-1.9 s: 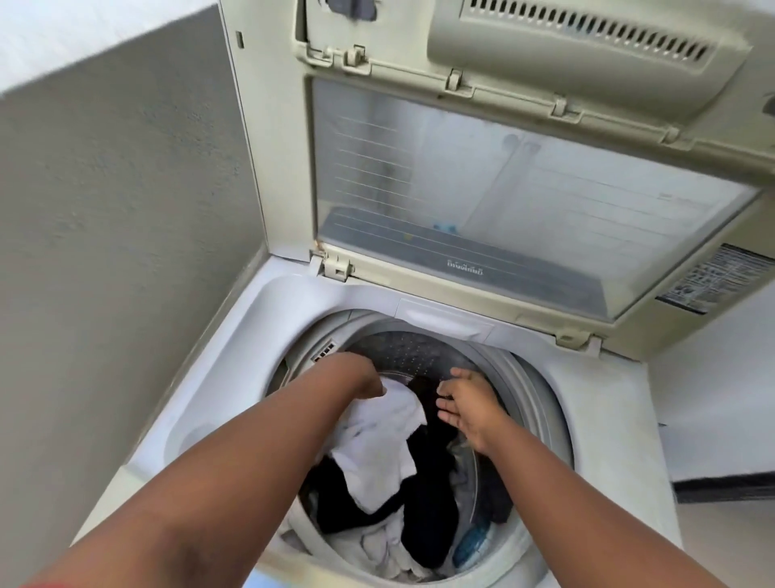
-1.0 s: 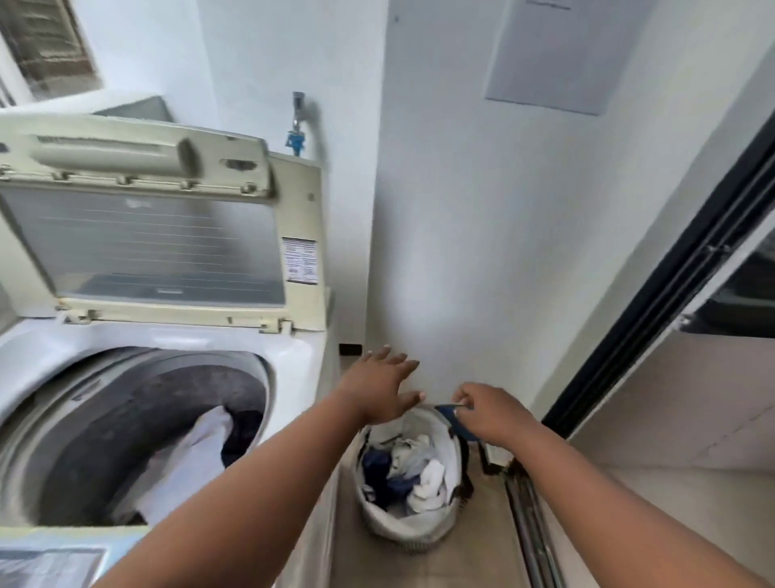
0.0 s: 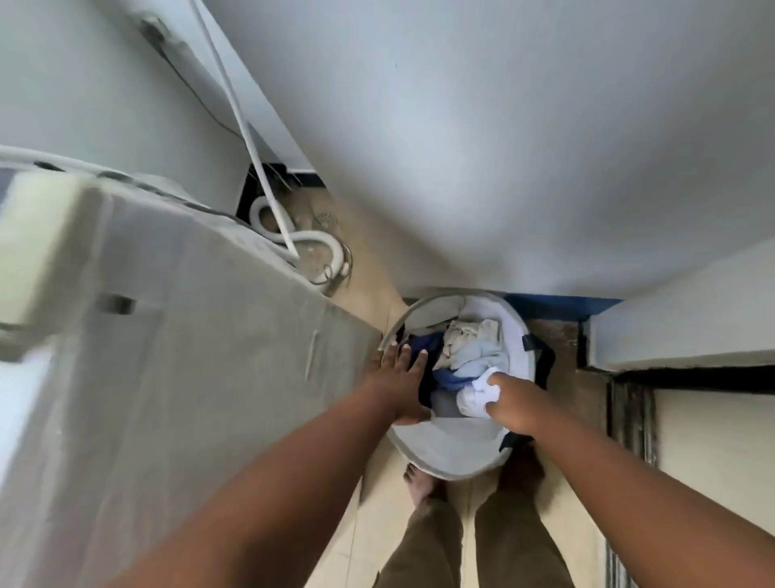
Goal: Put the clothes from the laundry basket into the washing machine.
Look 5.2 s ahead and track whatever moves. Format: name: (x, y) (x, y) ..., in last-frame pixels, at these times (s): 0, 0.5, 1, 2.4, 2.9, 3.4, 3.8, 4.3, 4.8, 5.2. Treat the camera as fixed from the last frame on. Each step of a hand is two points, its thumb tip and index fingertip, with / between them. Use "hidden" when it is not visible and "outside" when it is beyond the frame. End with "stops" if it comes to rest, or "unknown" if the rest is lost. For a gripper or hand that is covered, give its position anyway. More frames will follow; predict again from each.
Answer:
white garment with black logo: (478, 395) (478, 395) (486, 397) hidden hidden outside (85, 473) stops
left hand: (434, 409)/(423, 343) (463, 420)/(444, 378) (451, 422)/(434, 382) unknown
right hand: (482, 401)/(487, 389) (470, 411)/(466, 400) (482, 398)/(482, 390) unknown

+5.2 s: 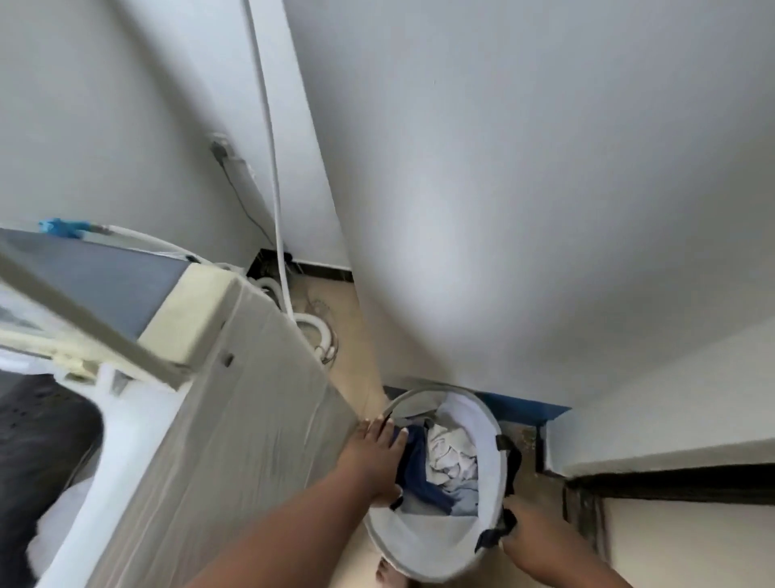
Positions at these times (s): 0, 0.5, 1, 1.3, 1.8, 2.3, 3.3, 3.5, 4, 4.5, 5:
cream buttoned garment: (451, 453) (451, 453) (451, 453) (442, 445) (442, 462) (377, 492) outside outside outside (18, 548) (18, 548)
left hand: (403, 481)/(405, 420) (424, 492)/(425, 460) (427, 486)/(424, 466) (424, 490)/(420, 467) (438, 464)/(439, 453) (369, 533)/(385, 486) unknown
right hand: (496, 536)/(496, 509) (459, 482)/(451, 473) (450, 465)/(444, 457) (451, 458)/(447, 452) (439, 448)/(441, 439) (363, 540)/(368, 470) unknown

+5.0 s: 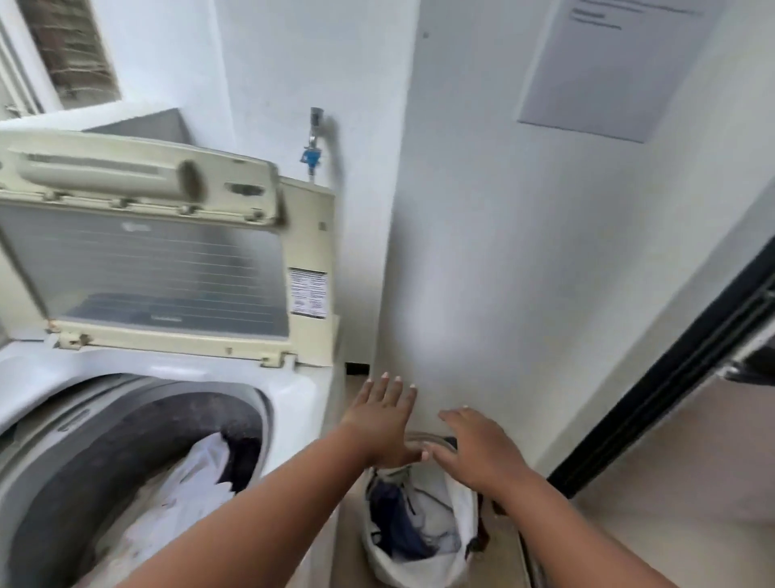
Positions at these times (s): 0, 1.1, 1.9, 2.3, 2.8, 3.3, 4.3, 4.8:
bundle of blue and grey clothes: (406, 519) (406, 519) (402, 521) (411, 522) (438, 500) (480, 490) outside (93, 411)
left hand: (429, 448)/(413, 378) (410, 516)/(407, 480) (385, 509)/(382, 489) (404, 515)/(401, 510) (437, 492)/(433, 482) (475, 481)/(480, 447) outside (56, 388)/(85, 346)
right hand: (429, 441)/(437, 404) (444, 498)/(446, 494) (430, 550)/(428, 515) (428, 532)/(428, 534) (455, 495)/(456, 495) (494, 481)/(491, 482) outside/(8, 316) (113, 359)/(124, 359)

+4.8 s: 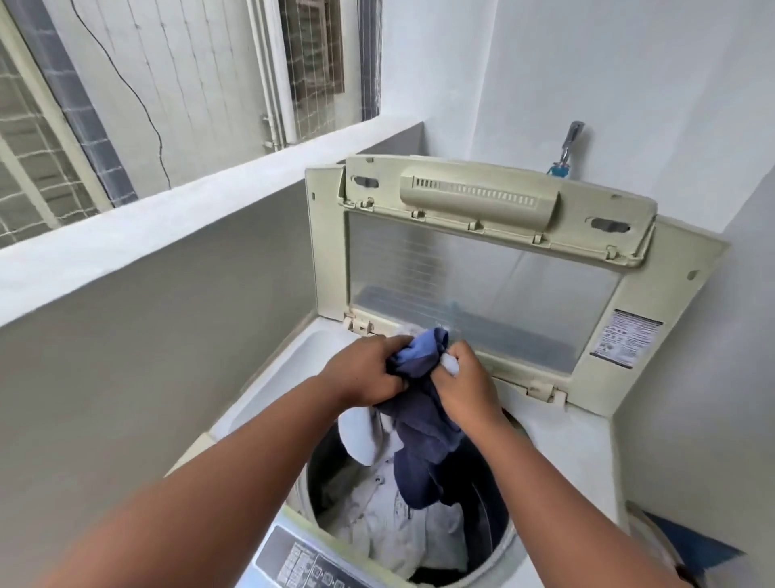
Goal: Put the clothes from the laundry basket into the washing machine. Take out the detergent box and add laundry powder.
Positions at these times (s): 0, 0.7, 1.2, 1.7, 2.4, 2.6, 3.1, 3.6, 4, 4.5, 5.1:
bundle of blue and grey clothes: (418, 406) (388, 489) (399, 515) (399, 515) (399, 515) (399, 515) (399, 515) (399, 515) hidden hidden hidden
white detergent drawer: (430, 368) (430, 368) (433, 368) (436, 370) (434, 379) (432, 383) (431, 384) (422, 389) stops
left hand: (401, 380)/(415, 346) (394, 460)/(381, 424) (419, 348)/(419, 364) (419, 347)/(425, 364) (423, 356)/(422, 374) (419, 365)/(417, 379) (408, 360)/(412, 386) (367, 396)/(344, 352) (129, 318)/(64, 220) unknown
right hand: (435, 363)/(446, 366) (411, 460)/(430, 447) (453, 371)/(447, 379) (461, 362)/(451, 366) (449, 369)/(453, 382) (447, 375)/(450, 391) (444, 382)/(447, 402) (412, 411)/(438, 408) (211, 344)/(261, 291) outside outside

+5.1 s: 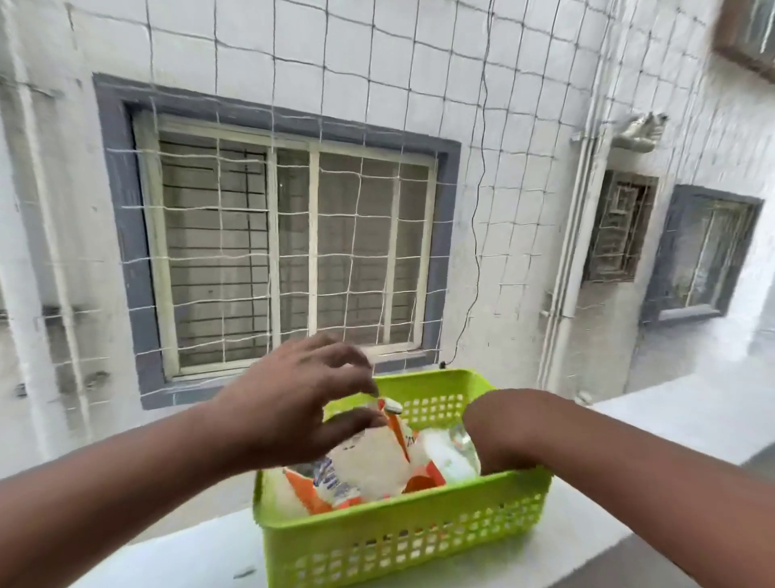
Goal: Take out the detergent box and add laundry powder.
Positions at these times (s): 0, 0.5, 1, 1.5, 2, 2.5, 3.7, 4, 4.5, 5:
metal spoon: hidden (442, 435) (475, 371) (380, 438) (392, 465) (403, 450) outside outside outside outside
orange and white detergent bag: (363, 467) (363, 467) (367, 460) (357, 466) (355, 469) (348, 462) (411, 463) stops
left hand: (386, 417)/(379, 396) (386, 417)/(383, 407) (392, 380)/(366, 395) (386, 373)/(385, 372) (391, 376)/(388, 376) (393, 379)/(395, 350) outside/(745, 371) outside outside outside
right hand: (492, 458)/(502, 457) (476, 454)/(485, 454) (507, 365)/(504, 375) (401, 415)/(397, 427) (408, 456)/(397, 463) (425, 445)/(421, 446) outside outside outside outside

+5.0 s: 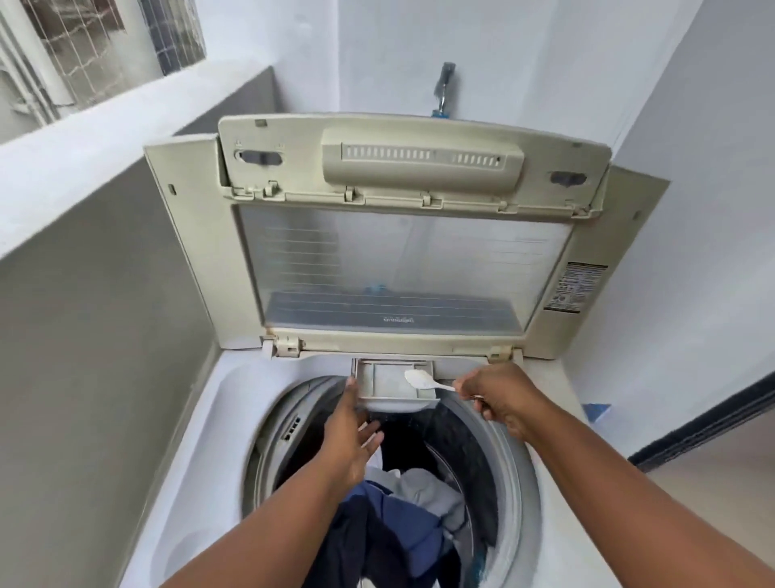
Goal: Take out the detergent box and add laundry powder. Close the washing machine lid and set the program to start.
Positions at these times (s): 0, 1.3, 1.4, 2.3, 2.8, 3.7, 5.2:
white detergent drawer: (395, 384) (395, 383) (394, 384) hidden hidden hidden (416, 395)
metal spoon: (441, 384) hidden hidden (77, 571) hidden hidden hidden
right hand: (462, 394)/(458, 394) (439, 398)/(432, 391) (437, 402)/(431, 395) (219, 565)/(164, 534) unknown

